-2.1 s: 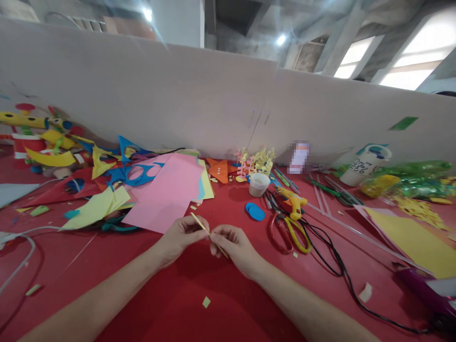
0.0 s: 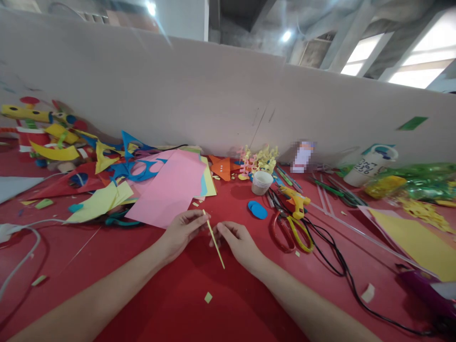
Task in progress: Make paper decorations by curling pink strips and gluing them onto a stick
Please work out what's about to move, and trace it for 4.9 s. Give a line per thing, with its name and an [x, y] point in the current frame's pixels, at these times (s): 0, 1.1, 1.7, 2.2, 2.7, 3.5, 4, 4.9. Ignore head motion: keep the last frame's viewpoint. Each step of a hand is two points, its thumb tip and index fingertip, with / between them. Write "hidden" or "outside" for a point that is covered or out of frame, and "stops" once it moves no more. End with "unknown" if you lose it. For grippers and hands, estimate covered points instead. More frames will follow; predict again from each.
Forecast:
thin yellow stick: [214, 240] [219, 229] [219, 230] [217, 228] [209, 221] stops
yellow hot glue gun: [297, 200] [297, 200] [298, 199] [316, 186] [253, 204] [246, 216] stops
left hand: [209, 218]/[209, 220] [221, 231]/[222, 221] [221, 232]/[219, 228] [219, 229]/[218, 226] [211, 221]/[209, 215] [212, 221]/[210, 216] stops
right hand: [218, 223]/[213, 238] [219, 222]/[216, 227] [293, 203]/[300, 214] [304, 194]/[304, 197] [251, 220]/[251, 220] [244, 229]/[247, 232] stops

